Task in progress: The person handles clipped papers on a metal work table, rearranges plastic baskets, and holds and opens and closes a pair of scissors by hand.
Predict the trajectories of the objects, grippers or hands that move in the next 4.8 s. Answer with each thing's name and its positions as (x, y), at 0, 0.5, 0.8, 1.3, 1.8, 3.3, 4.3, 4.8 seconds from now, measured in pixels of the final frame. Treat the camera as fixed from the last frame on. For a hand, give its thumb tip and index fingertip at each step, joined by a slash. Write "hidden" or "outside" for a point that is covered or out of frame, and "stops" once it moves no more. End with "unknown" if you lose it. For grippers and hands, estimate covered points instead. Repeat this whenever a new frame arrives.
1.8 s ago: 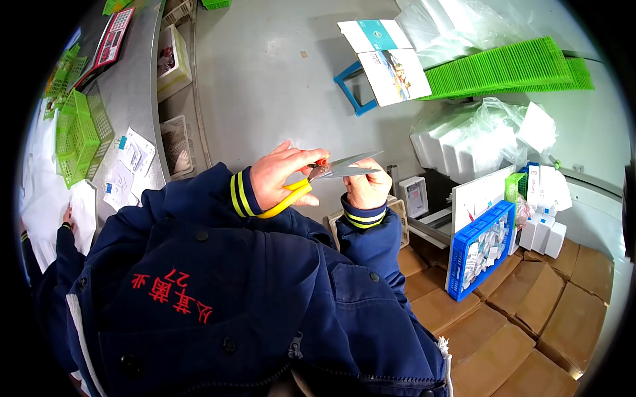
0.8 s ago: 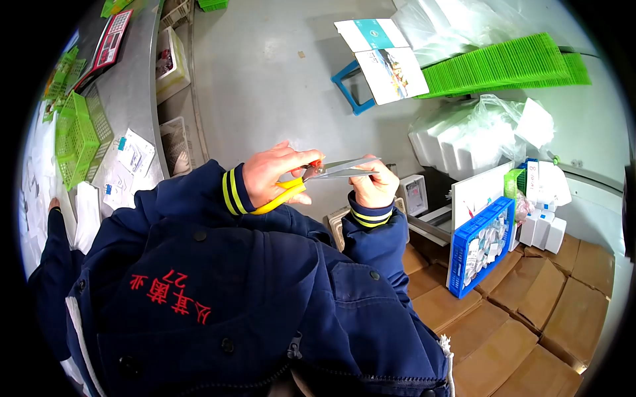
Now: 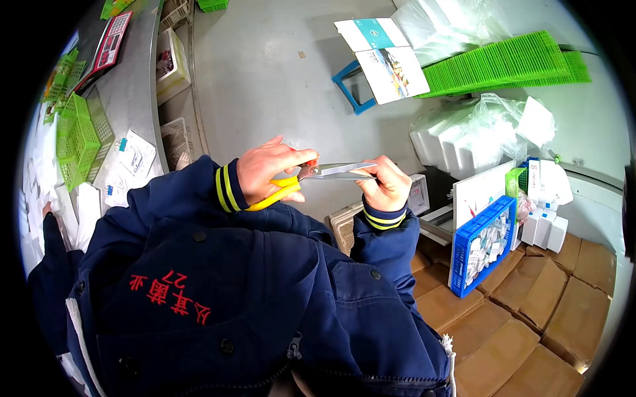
scissors with yellow and red handles: (304, 174) (303, 171) (302, 172) (299, 146) (318, 164) (322, 178) (323, 181) (321, 183)
left hand: (299, 203)/(316, 157) (296, 201)/(314, 156) (295, 201)/(313, 157) (300, 182)/(304, 132) (315, 200)/(324, 152) (320, 223)/(332, 151) (326, 219)/(331, 159) (322, 215)/(330, 163)
right hand: (353, 172)/(357, 167) (352, 171)/(361, 167) (351, 172)/(361, 166) (350, 163)/(353, 163) (368, 152)/(356, 152) (363, 165)/(337, 172) stops

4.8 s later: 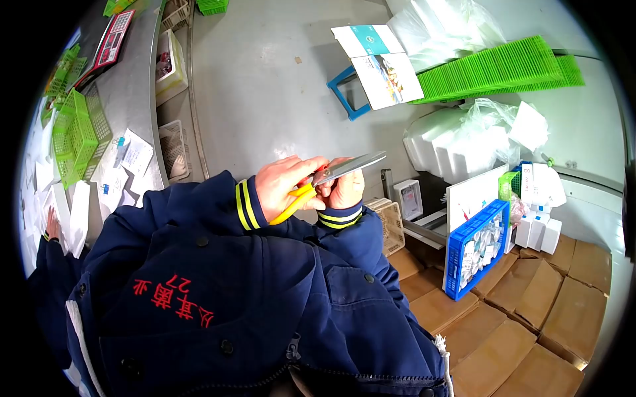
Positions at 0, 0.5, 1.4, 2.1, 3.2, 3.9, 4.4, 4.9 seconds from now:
scissors with yellow and red handles: (318, 181) (316, 177) (315, 172) (314, 168) (310, 163) stops
left hand: (319, 212)/(327, 161) (314, 216)/(321, 149) (312, 212)/(322, 145) (315, 202)/(324, 147) (309, 196)/(319, 150) (302, 195)/(314, 149) (305, 199)/(315, 152) (301, 199)/(312, 155)
right hand: (356, 164)/(332, 171) (354, 163)/(340, 166) (351, 161)/(350, 162) (352, 158)/(352, 160) (355, 156)/(360, 158) (356, 156)/(362, 157) (355, 156)/(364, 158) (356, 162)/(368, 157)

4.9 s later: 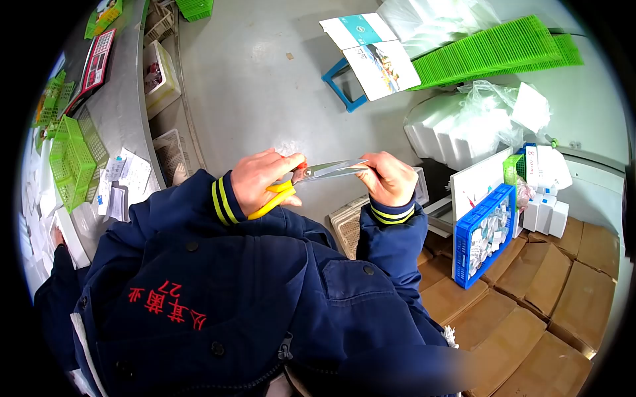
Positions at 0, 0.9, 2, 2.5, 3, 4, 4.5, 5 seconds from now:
scissors with yellow and red handles: (299, 176) (283, 146) (317, 169) (314, 172) (314, 179) stops
left hand: (298, 210)/(305, 164) (290, 178)/(288, 135) (321, 208)/(322, 151) (317, 216)/(319, 148) (311, 228)/(319, 152) (312, 227)/(318, 156) (314, 224)/(320, 156) (307, 227)/(313, 151)
right hand: (351, 168)/(364, 161) (350, 160)/(357, 162) (353, 153)/(330, 170) (346, 160)/(330, 169) (349, 162)/(330, 170) (350, 166)/(331, 173) (351, 165)/(336, 174) (346, 161)/(337, 172)

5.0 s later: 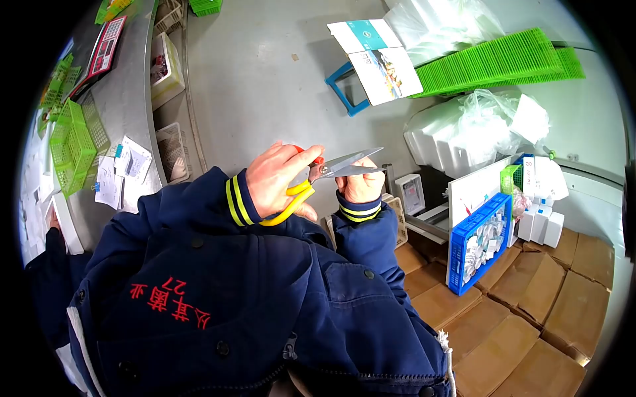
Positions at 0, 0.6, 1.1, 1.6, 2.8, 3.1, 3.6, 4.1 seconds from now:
scissors with yellow and red handles: (315, 175) (313, 172) (314, 169) (295, 135) (322, 164) stops
left hand: (310, 221)/(320, 146) (307, 215)/(321, 150) (310, 210)/(322, 152) (304, 172)/(298, 117) (320, 210)/(327, 142) (319, 210)/(325, 143) (318, 213)/(324, 142) (315, 216)/(324, 141)
right hand: (350, 159)/(341, 169) (350, 160)/(349, 168) (353, 158)/(355, 169) (362, 149)/(348, 159) (354, 151)/(342, 151) (353, 151)/(344, 149) stops

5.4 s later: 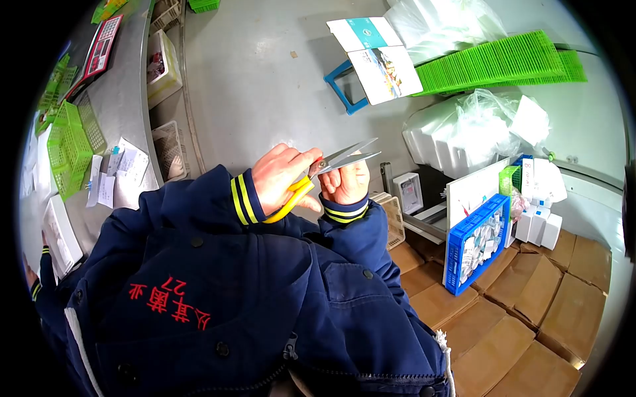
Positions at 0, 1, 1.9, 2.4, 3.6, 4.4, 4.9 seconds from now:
left hand: (316, 210)/(322, 153) (309, 219)/(320, 151) (311, 216)/(320, 159) (313, 204)/(311, 147) (313, 228)/(321, 158) stops
right hand: (350, 155)/(340, 160) (349, 161)/(346, 159) (351, 157)/(345, 159) (355, 155)/(344, 156) (353, 164)/(333, 168) (356, 163)/(334, 178) (353, 162)/(331, 170)

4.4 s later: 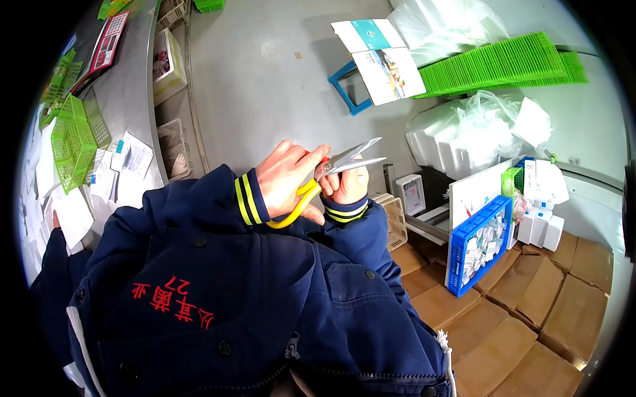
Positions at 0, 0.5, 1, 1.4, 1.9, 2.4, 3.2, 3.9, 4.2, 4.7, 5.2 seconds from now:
scissors with yellow and red handles: (320, 172) (320, 168) (319, 165) (318, 165) (306, 149) (305, 145) (384, 141) (397, 69) (439, 102) (497, 183) (500, 196)
left hand: (316, 223)/(327, 147) (316, 220)/(327, 144) (315, 216)/(326, 145) (318, 215)/(325, 151) (317, 195)/(315, 130) (315, 183)/(315, 133) (383, 173)/(391, 137) (402, 84)/(400, 74) (442, 119)/(443, 109) (502, 192)/(490, 186) (502, 209)/(493, 201)
right hand: (359, 155)/(338, 170) (357, 154)/(335, 162) (353, 150)/(333, 160) (355, 151)/(333, 161) (368, 145)/(340, 157) (381, 161)/(381, 160) (440, 174)/(434, 173) (465, 115)/(456, 120) (483, 144)/(477, 144) (491, 200)/(505, 196) (487, 210)/(504, 201)

